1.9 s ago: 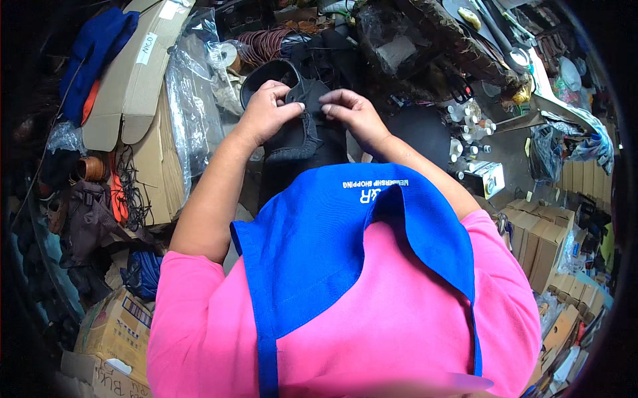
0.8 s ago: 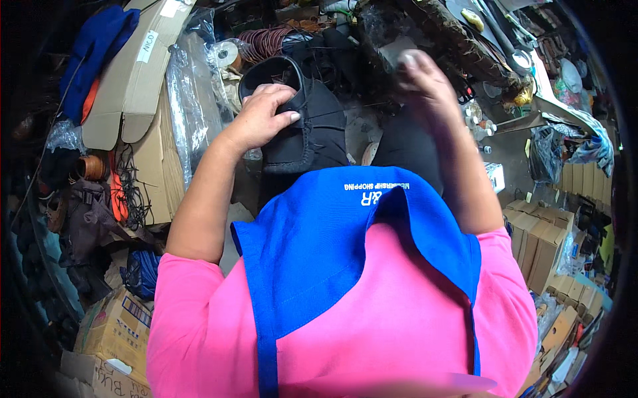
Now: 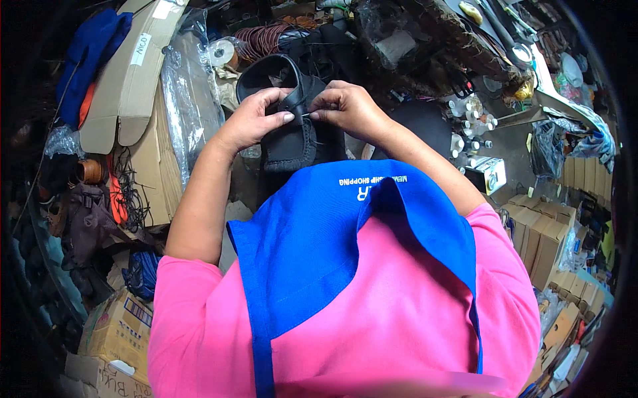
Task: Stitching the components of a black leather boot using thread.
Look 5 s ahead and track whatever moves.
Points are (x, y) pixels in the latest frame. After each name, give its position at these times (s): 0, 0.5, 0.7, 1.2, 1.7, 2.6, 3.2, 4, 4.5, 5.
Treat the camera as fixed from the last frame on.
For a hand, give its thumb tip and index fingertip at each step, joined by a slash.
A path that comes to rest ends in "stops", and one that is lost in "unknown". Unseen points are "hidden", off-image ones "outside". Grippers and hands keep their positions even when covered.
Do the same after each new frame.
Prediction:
metal sewing needle: (307, 114) (308, 113) (308, 112) (308, 112) (315, 113) (326, 114) (311, 117) (281, 128) hidden hidden
left hand: (292, 117)/(298, 100) (291, 118)/(297, 99) (291, 118)/(297, 98) (285, 118)/(294, 101) (287, 122)/(297, 104) (302, 115)/(314, 105) (303, 114)/(311, 107) (268, 134)/(265, 129) (217, 76)/(226, 74) (291, 111)/(275, 96)
right hand: (316, 117)/(315, 109) (318, 113)/(317, 106) (318, 114)/(317, 107) (317, 113)/(317, 106) (313, 120)/(311, 109) (329, 115)/(323, 115) (328, 115)/(329, 113) (302, 134)/(289, 93) (304, 133)/(288, 93) (304, 128)/(311, 105)

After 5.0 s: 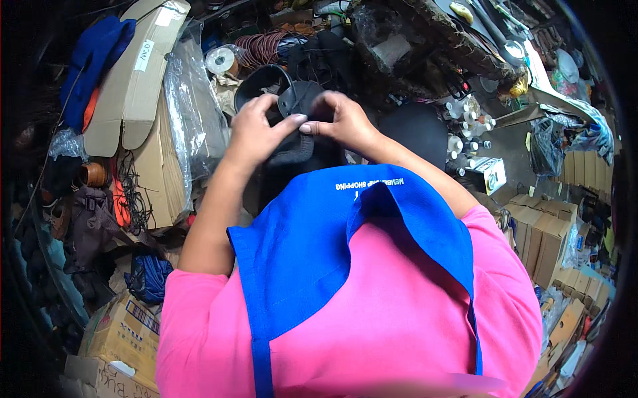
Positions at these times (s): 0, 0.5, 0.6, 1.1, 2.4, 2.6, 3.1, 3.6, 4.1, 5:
black leather boot: (287, 117) (297, 116) (298, 117) (299, 114) (294, 117) (295, 118) (301, 121) (307, 126) (327, 124) (387, 154)
metal sewing needle: hidden hidden hidden hidden (314, 118) (315, 117) (319, 114) (323, 110) (328, 106) hidden
black thread: hidden (324, 128) (331, 128) (389, 119) (323, 125) hidden hidden hidden (337, 111) (396, 141)
left hand: (292, 115)/(277, 101) (298, 112)/(289, 105) (297, 111)/(289, 106) (300, 108)/(289, 107) (295, 114)/(292, 112) (296, 121)/(308, 109) (307, 117)/(308, 109) (314, 118)/(316, 109) (314, 98)/(315, 96) (398, 136)/(388, 113)
right hand: (304, 132)/(311, 110) (342, 133)/(339, 137) (351, 136)/(351, 140) (434, 123)/(435, 124) (330, 123)/(324, 116) (326, 122)/(323, 115) (322, 126)/(322, 91) (323, 129)/(321, 95) (350, 119)/(356, 98) (526, 137)/(516, 122)

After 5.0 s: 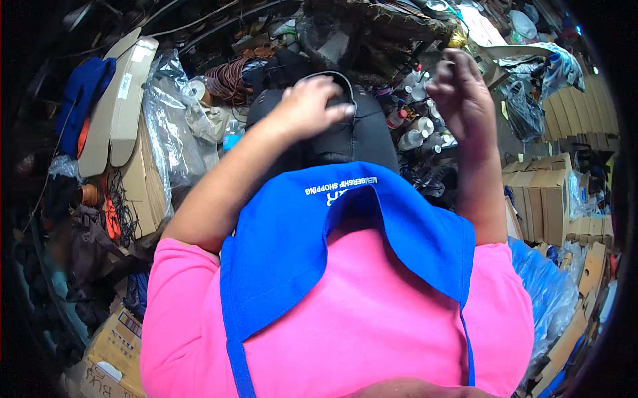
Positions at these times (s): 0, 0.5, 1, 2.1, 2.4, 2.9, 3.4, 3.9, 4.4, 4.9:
black leather boot: (334, 125) (349, 121) stops
metal sewing needle: hidden hidden (421, 108) (388, 71) (379, 62) (389, 63) (405, 66) hidden hidden hidden
black thread: (336, 110) (374, 117) (392, 116) (366, 69) (365, 102) (374, 102) (381, 100) (345, 66) (340, 117) (399, 84)
left hand: (345, 112)/(333, 95) (359, 143)/(348, 136) (408, 81)/(408, 90) (298, 32)/(310, 35) (360, 49)/(366, 44) (377, 57)/(382, 48) (387, 87)/(393, 84) (272, 37)/(279, 44) (223, 70)/(225, 76) (267, 21)/(282, 9)
right hand: (458, 61)/(443, 53) (382, 124)/(370, 114) (444, 113)/(426, 114) (408, 77)/(406, 63) (390, 73)/(391, 56) (402, 73)/(396, 65) (426, 78)/(427, 67) (430, 64)/(407, 52) (421, 143)/(430, 149) (450, 73)/(435, 64)

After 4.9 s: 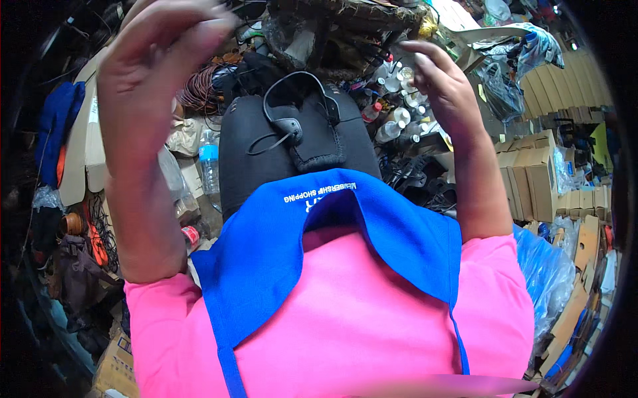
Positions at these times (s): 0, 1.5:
black thread: (362, 79) (337, 100)
left hand: (208, 32)/(222, 16) (288, 21)/(304, 26)
right hand: (420, 60)/(402, 52) (342, 52)/(335, 31)

